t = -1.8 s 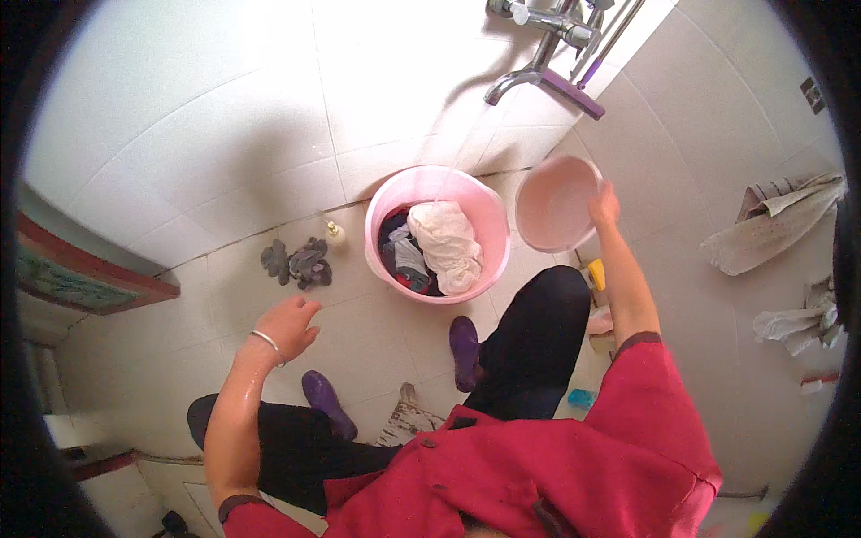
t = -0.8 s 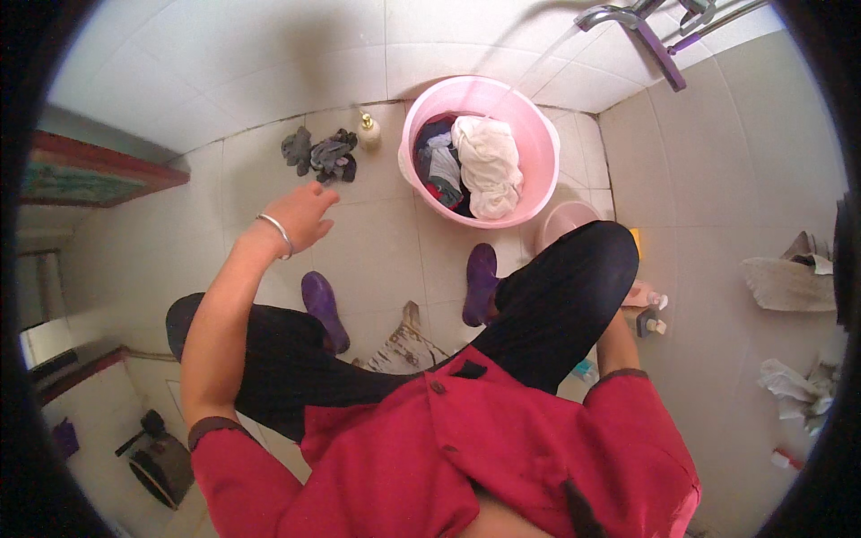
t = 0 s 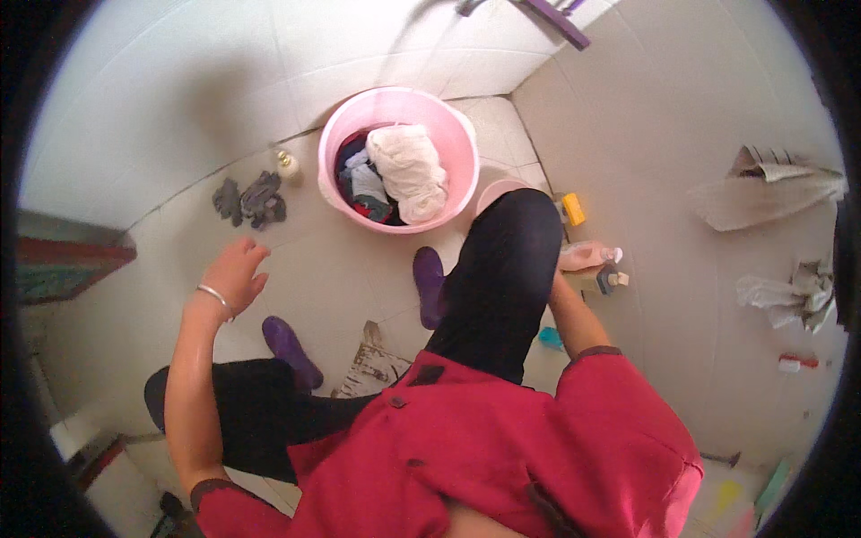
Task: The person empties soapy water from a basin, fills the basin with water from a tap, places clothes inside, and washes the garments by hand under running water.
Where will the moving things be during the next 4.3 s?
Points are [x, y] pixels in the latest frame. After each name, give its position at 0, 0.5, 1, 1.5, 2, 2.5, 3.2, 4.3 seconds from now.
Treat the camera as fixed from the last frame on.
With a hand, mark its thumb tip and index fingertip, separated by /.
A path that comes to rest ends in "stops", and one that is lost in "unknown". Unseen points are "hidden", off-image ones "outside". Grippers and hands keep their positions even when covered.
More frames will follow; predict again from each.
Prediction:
left hand: [261, 278]/[264, 254] [273, 280]/[278, 258] [274, 287]/[279, 265] [331, 284]/[333, 271] [443, 271]/[442, 269] [450, 269]/[449, 273] [437, 227]/[437, 226] [277, 415]/[280, 413]
right hand: [550, 251]/[539, 248] [510, 272]/[500, 270] [496, 282]/[485, 282] [506, 248]/[496, 249] [515, 261]/[506, 262] [511, 263]/[504, 264] [546, 237]/[544, 231] [291, 362]/[292, 358]

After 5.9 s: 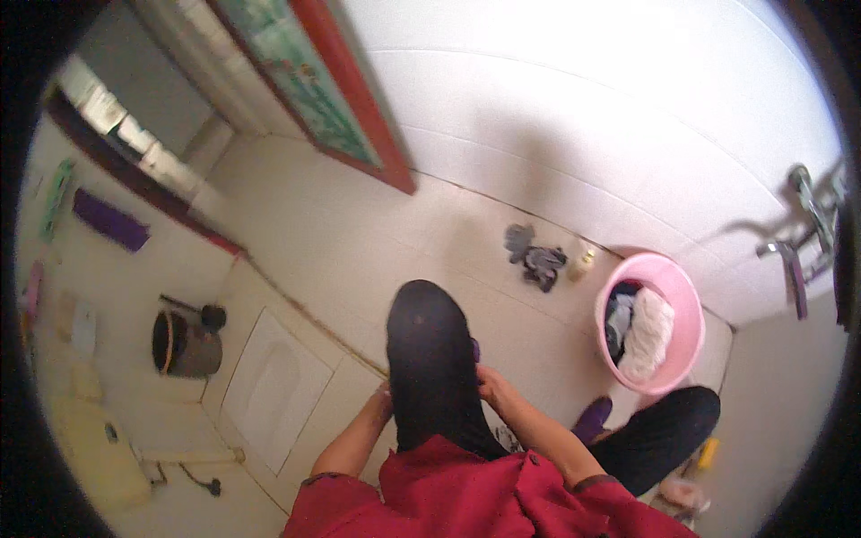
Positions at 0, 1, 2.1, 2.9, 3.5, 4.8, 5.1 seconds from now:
white garment: [647, 335] [647, 335] [647, 335] [647, 335] [647, 335] [639, 363] [622, 364]
left hand: [424, 375]/[426, 376] [401, 341]/[407, 333] [342, 345]/[342, 343] [329, 364]/[330, 360] [387, 278]/[385, 278] [640, 289]/[643, 289] [623, 317]/[634, 297]
right hand: [464, 360]/[463, 364] [519, 345]/[517, 340] [719, 253]/[718, 249] [730, 258]/[727, 255] [692, 309]/[689, 305] [656, 356]/[660, 353] [625, 366]/[633, 363]

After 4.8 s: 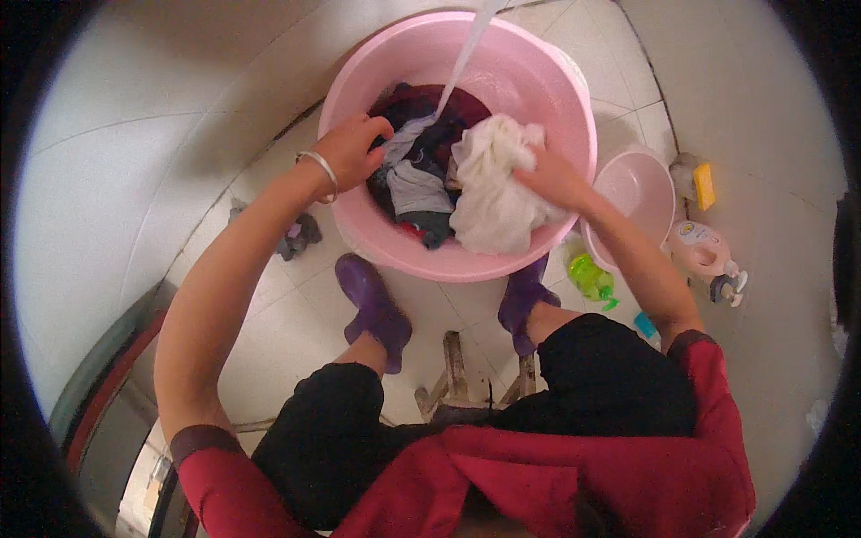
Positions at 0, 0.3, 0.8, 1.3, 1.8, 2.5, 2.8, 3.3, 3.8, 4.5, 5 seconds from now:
large pink basin: [457, 145] [457, 145] [457, 145] [457, 145] [457, 145] [457, 145] [457, 145] [457, 145] [467, 149] [461, 182] [462, 186]
white garment: [498, 186] [482, 190] [491, 232] [487, 222] stops
gray and dark green garment: [420, 200] [415, 202] [416, 194] [426, 146] [430, 83] [436, 104] [438, 93] [472, 113] [498, 129] [486, 164] [489, 162]
navy and light gray garment: [410, 137] [410, 137] [410, 137] hidden hidden [455, 191] [454, 246] stops
dark red garment: [448, 105] [448, 105] [448, 105] [448, 105] [448, 105] [448, 105] [448, 105] [420, 162] [427, 189] [424, 225] [425, 215]
left hand: [378, 150]/[384, 136] [413, 172]/[400, 125] [402, 186]/[401, 129] [435, 128]/[423, 127] [403, 112]/[398, 90] [455, 212]/[427, 187] [379, 95]/[409, 93] [432, 92]/[435, 94] [426, 179]/[410, 158] [417, 260]/[413, 224] [417, 228]/[421, 203]
right hand: [509, 176]/[514, 153] [484, 207]/[493, 186] [495, 300]/[486, 266] [486, 170]/[474, 133] [440, 59]/[444, 43] [437, 88]/[435, 82] [426, 102]/[430, 95] [486, 89]/[488, 97] [490, 137]/[497, 120] [475, 194]/[480, 175] [482, 187]/[479, 172]

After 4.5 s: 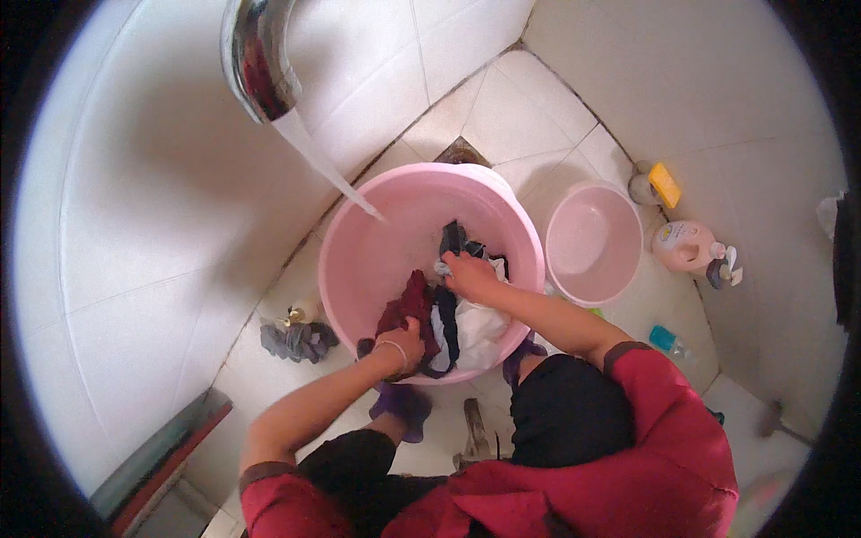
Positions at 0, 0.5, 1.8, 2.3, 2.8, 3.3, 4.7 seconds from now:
gray and dark green garment: [452, 250] [447, 251] [393, 253] [376, 258] [361, 230] [397, 232] [402, 216]
dark red garment: [406, 316] [405, 308] [361, 325] stops
left hand: [415, 344]/[407, 316] [411, 318]/[410, 296] [378, 255]/[387, 252] [370, 236]/[389, 228] [329, 237]/[324, 223] [347, 233]/[338, 210] [354, 253]/[352, 242]
right hand: [451, 278]/[451, 260] [448, 273]/[443, 261] [409, 237]/[417, 228] [356, 285]/[368, 274] [391, 220]/[398, 213] [389, 209]/[378, 213] [413, 195]/[398, 188]

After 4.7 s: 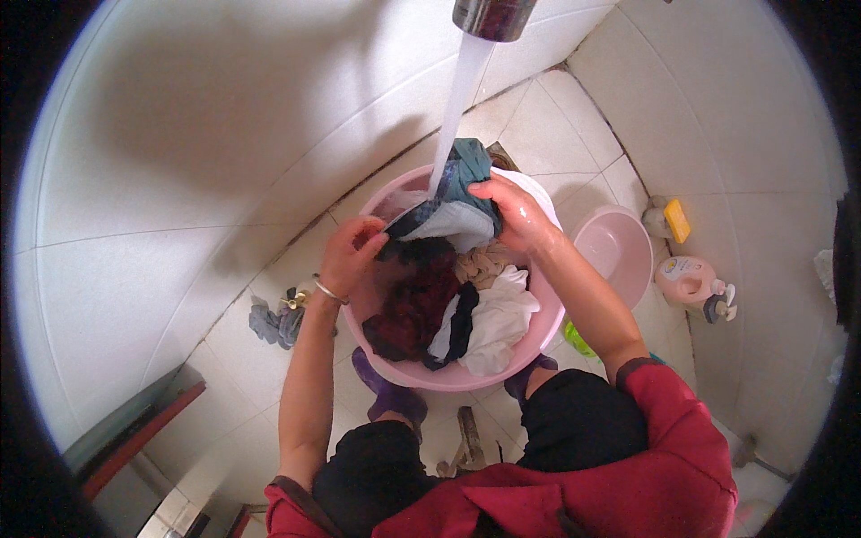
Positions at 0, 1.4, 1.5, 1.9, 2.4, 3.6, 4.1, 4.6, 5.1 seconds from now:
gray and dark green garment: [448, 207] [397, 251] [393, 243] [408, 231] [430, 262] [419, 250] [420, 238] [424, 244] [403, 245]
left hand: [384, 239]/[382, 227] [386, 261]/[405, 228] [385, 258]/[401, 222] [392, 227]/[404, 210] [414, 236]/[428, 239] [413, 255]/[419, 253] [422, 262]/[427, 251] [420, 268]/[425, 250] [388, 240]/[405, 230]
right hand: [472, 186]/[451, 177] [443, 215]/[453, 225] [428, 218]/[421, 232] [440, 202]/[434, 199] [420, 239]/[431, 240] [441, 214]/[445, 210] [424, 196]/[416, 196] [448, 213]/[437, 201] [442, 215]/[441, 211]

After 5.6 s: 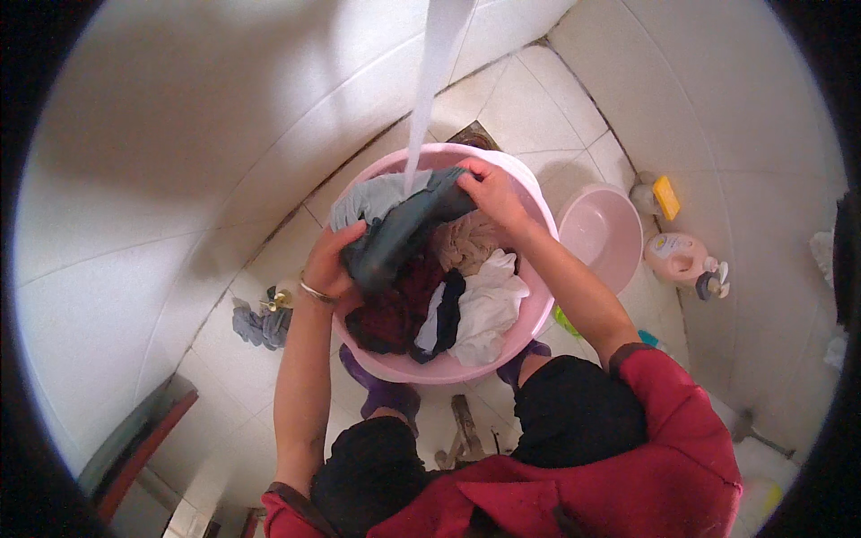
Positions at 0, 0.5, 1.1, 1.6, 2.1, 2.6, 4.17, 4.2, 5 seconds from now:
gray and dark green garment: [397, 218] [429, 199] [402, 235] [413, 222] [399, 247] [431, 222] [411, 243] [408, 247] [398, 237]
left hand: [357, 226]/[372, 213] [379, 264]/[375, 246] [362, 228]/[385, 211] [383, 245]/[359, 216] [379, 214]/[398, 214] [388, 274]/[373, 243] [379, 226]/[394, 226] stops
right hand: [456, 181]/[448, 178] [485, 152]/[476, 146] [442, 222]/[421, 218] [424, 207]/[431, 182] [375, 295]/[384, 278] [495, 172]/[489, 172] [419, 232]/[410, 216] [414, 233]/[406, 217] [407, 234]/[411, 224]

